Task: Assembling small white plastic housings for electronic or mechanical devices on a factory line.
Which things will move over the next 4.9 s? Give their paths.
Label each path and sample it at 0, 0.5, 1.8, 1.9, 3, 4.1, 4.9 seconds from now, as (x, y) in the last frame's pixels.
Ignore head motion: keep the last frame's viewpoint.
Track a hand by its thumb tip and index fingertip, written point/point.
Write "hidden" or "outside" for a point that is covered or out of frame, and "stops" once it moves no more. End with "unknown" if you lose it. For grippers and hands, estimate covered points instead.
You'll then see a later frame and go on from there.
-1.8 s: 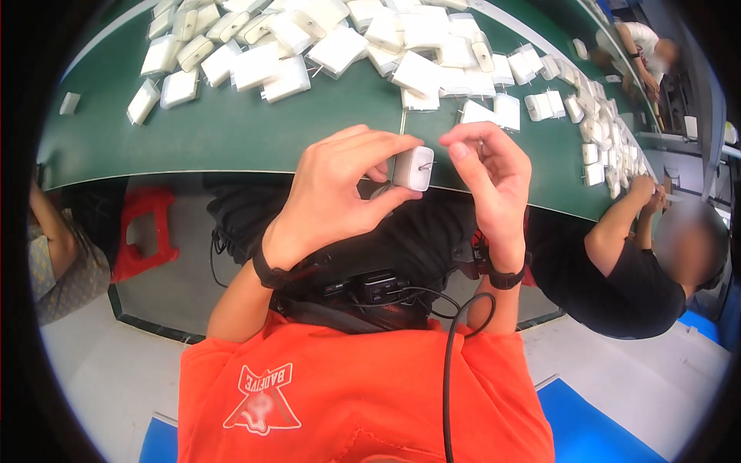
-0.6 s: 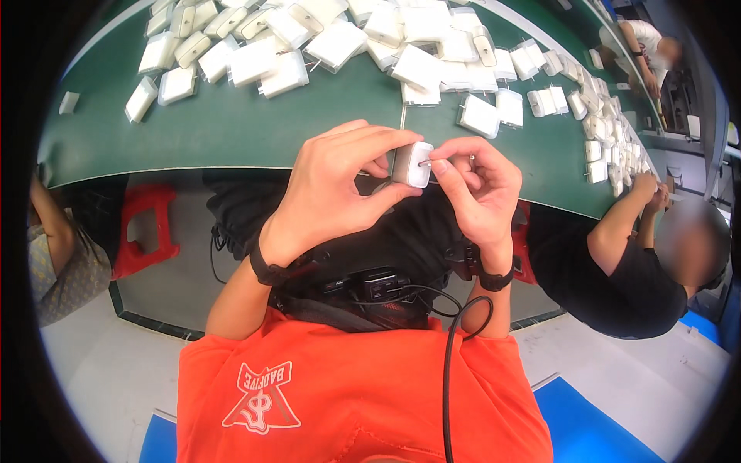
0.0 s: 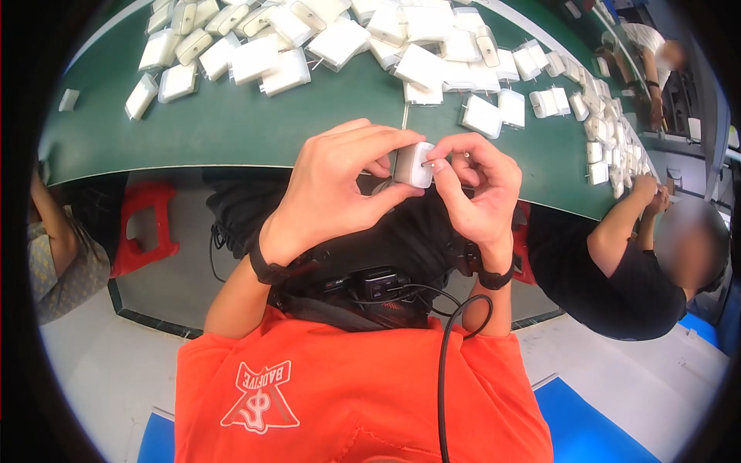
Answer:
thin metal pry tool: hidden hidden hidden hidden (459, 150) (450, 158) (445, 159)
right hand: (434, 161)/(433, 154) (434, 163)/(434, 155) (430, 159)/(435, 151) (431, 158)/(435, 150) (444, 150)/(443, 144) (460, 148)/(454, 146) (456, 153)/(454, 153)

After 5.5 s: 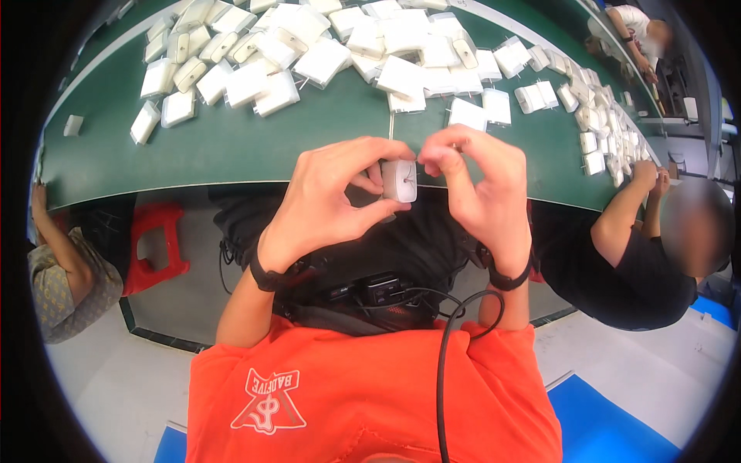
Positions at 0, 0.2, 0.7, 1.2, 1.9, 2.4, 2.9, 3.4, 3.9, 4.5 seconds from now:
thin metal pry tool: (431, 160) (421, 135) hidden hidden hidden (435, 190) (437, 174) (438, 158) hidden hidden
right hand: (429, 146)/(428, 149) (415, 119)/(414, 131) (408, 206)/(418, 185) (417, 183)/(419, 175) (416, 192)/(421, 192) (422, 195)/(425, 182) (408, 193)/(403, 185) (419, 165)/(420, 160) (420, 174)/(407, 169) (441, 150)/(438, 146)

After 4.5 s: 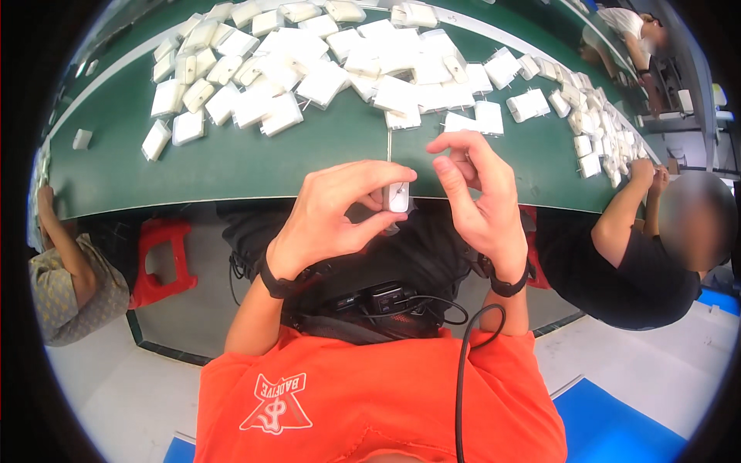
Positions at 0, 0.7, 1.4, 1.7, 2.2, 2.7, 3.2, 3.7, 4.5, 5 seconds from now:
thin metal pry tool: hidden (428, 179) (425, 174) (436, 172) (437, 174) (435, 167) (432, 160) (427, 163) (419, 169) (419, 172)
right hand: (436, 162)/(434, 158) (439, 167)/(431, 169) (428, 165)/(423, 165) (422, 169)/(421, 168) (408, 176)/(414, 173) (422, 178)/(425, 175) (402, 174)/(407, 167) (446, 140)/(434, 146) (432, 159)/(422, 161) (431, 162)/(424, 167)

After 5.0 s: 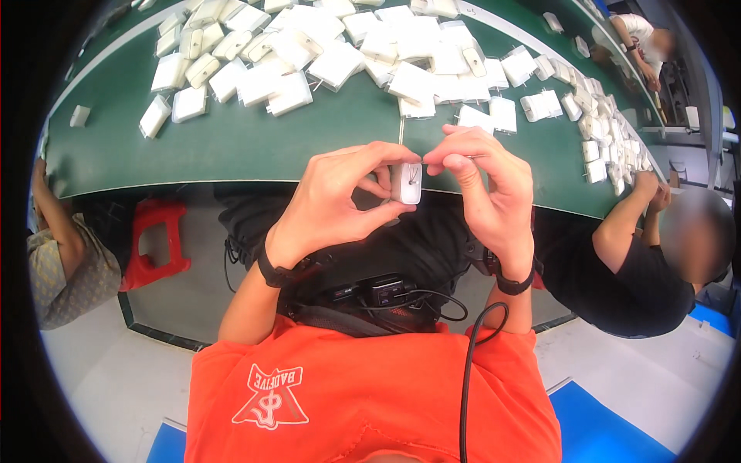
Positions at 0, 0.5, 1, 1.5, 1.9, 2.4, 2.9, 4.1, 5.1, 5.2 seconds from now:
white plastic charger housing: (406, 183) (406, 181) (405, 181) (392, 171) (492, 16) outside outside (558, 8) stops
thin metal pry tool: (433, 162) (444, 159) (415, 136) hidden hidden hidden hidden hidden hidden hidden
left hand: (402, 205)/(414, 158) (397, 198)/(410, 154) (398, 201)/(402, 160) (396, 198)/(399, 143) (407, 196)/(406, 119) (424, 201)/(422, 142) (412, 191)/(406, 151) (286, 274)/(277, 267) (287, 276)/(283, 277) (276, 275)/(274, 273)
right hand: (446, 153)/(438, 158) (429, 157)/(428, 159) (411, 125)/(411, 133) (413, 175)/(402, 141) (497, 1)/(512, 27) outside outside (418, 265)/(428, 269) (433, 252)/(435, 256) (450, 244)/(447, 250)

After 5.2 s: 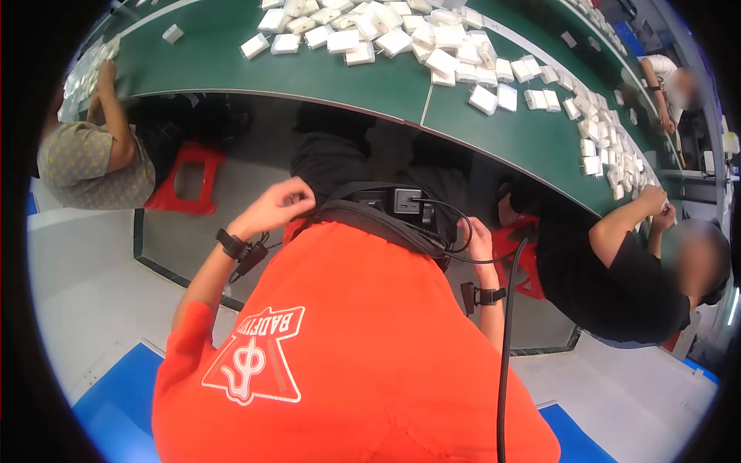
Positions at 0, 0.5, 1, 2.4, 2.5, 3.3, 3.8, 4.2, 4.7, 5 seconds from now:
white plastic charger housing: (441, 63) (441, 63) (441, 63) (441, 63) (441, 63) (441, 63) (441, 63) (442, 64) (443, 66) (441, 111)
left hand: (309, 201)/(306, 202) (311, 221)/(315, 216) (333, 224)/(334, 219) (362, 226)/(368, 220) (364, 226)/(370, 220) (352, 182)/(360, 176) (423, 98)/(439, 85) (434, 82)/(470, 66) (431, 84)/(460, 64) (430, 128)/(450, 98)
right hand: (461, 223)/(457, 230) (425, 275)/(430, 268) (467, 274)/(471, 267) (417, 247)/(420, 250) (418, 247)/(421, 250) (420, 255)/(428, 258) (455, 210)/(458, 210) (441, 213)/(446, 215) (429, 205)/(433, 206) (449, 182)/(452, 183)

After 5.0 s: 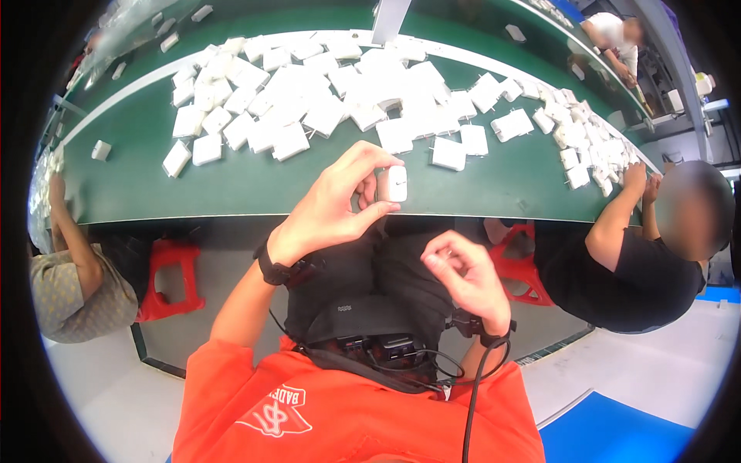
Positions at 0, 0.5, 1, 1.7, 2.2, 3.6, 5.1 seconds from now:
white plastic charger housing: (393, 184) (393, 193) (394, 196) (387, 194) (393, 190) (388, 192) (388, 199)
left hand: (386, 208)/(399, 166) (390, 216)/(400, 174) (386, 217)/(401, 177) (389, 204)/(378, 181) (389, 213)/(374, 196) (387, 215)/(397, 168) (385, 224)/(392, 178)
right hand: (425, 259)/(428, 258) (410, 198)/(413, 185) (413, 196)/(416, 187) (403, 201)/(403, 183) (412, 189)/(409, 175) (406, 186)/(408, 181) (425, 169)/(419, 166)

